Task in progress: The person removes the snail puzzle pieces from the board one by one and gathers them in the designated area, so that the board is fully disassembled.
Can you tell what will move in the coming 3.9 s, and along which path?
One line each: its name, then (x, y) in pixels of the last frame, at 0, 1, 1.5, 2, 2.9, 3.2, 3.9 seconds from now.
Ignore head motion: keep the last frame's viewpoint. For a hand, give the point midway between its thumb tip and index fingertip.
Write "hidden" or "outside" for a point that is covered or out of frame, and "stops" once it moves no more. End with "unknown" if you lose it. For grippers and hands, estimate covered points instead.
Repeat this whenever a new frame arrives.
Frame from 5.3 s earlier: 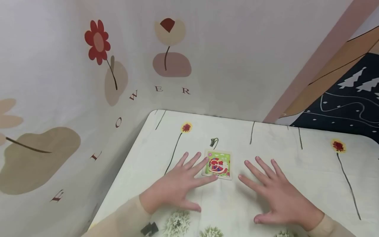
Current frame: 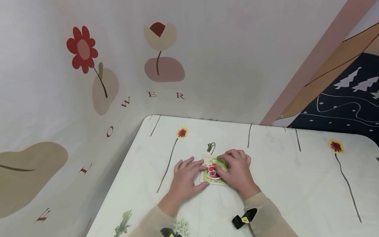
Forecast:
green puzzle edge piece with red spot: (216, 161) (217, 161) (217, 161) (217, 161) (217, 162) (217, 162) (226, 160)
right hand: (211, 163) (212, 164) (211, 164) (212, 164) (212, 164) (211, 164) (223, 161)

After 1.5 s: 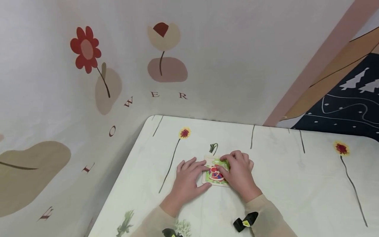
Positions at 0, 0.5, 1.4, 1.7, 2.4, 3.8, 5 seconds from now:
green puzzle edge piece with red spot: (219, 162) (219, 162) (220, 163) (220, 162) (228, 161) (250, 161) (249, 156)
right hand: (214, 165) (215, 165) (214, 165) (213, 164) (225, 162) (249, 164) (246, 159)

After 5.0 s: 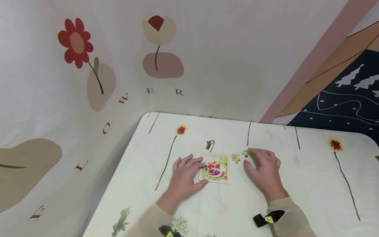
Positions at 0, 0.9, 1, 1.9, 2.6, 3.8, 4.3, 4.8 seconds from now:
green puzzle corner piece: (224, 160) (224, 160) (224, 160) (224, 160) (224, 159) (233, 159) (248, 159) (262, 161)
right hand: (242, 156) (238, 158) (234, 159) (219, 162) (219, 163) (224, 161) (241, 161) (258, 163)

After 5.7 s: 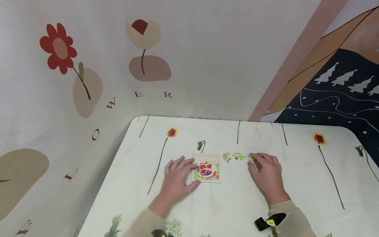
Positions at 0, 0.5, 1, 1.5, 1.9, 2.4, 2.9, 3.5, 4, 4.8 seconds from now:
green and red puzzle edge piece: (201, 167) (201, 167) (201, 167) (201, 167) (201, 167) (201, 167) (200, 168) (200, 168) (200, 167) (221, 164)
right hand: (245, 159) (246, 159) (245, 160) (216, 165) (197, 168) (194, 168) (194, 168) (194, 168) (193, 167) (216, 166)

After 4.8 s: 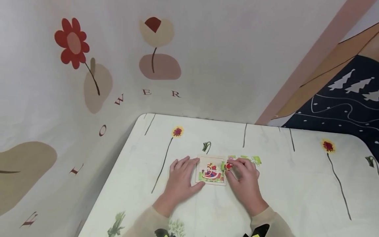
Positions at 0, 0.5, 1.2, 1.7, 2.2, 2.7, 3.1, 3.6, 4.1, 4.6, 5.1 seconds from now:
green and red puzzle edge piece: (227, 167) (234, 170) (234, 170) hidden hidden hidden hidden hidden hidden hidden hidden
right hand: (222, 167) (229, 171) (230, 170) (216, 169) (205, 166) (205, 167) (205, 167) (204, 167) (206, 168) stops

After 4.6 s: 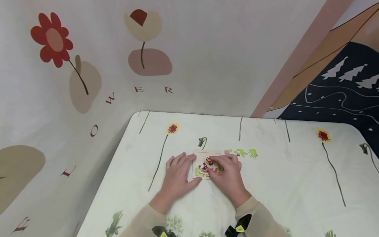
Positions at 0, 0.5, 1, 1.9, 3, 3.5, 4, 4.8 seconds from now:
red snail shell puzzle piece: (209, 162) (208, 162) (222, 163) (242, 164) hidden hidden hidden hidden
right hand: (203, 165) (200, 166) (216, 167) (239, 165) (226, 163) (212, 165) (212, 165) (210, 167)

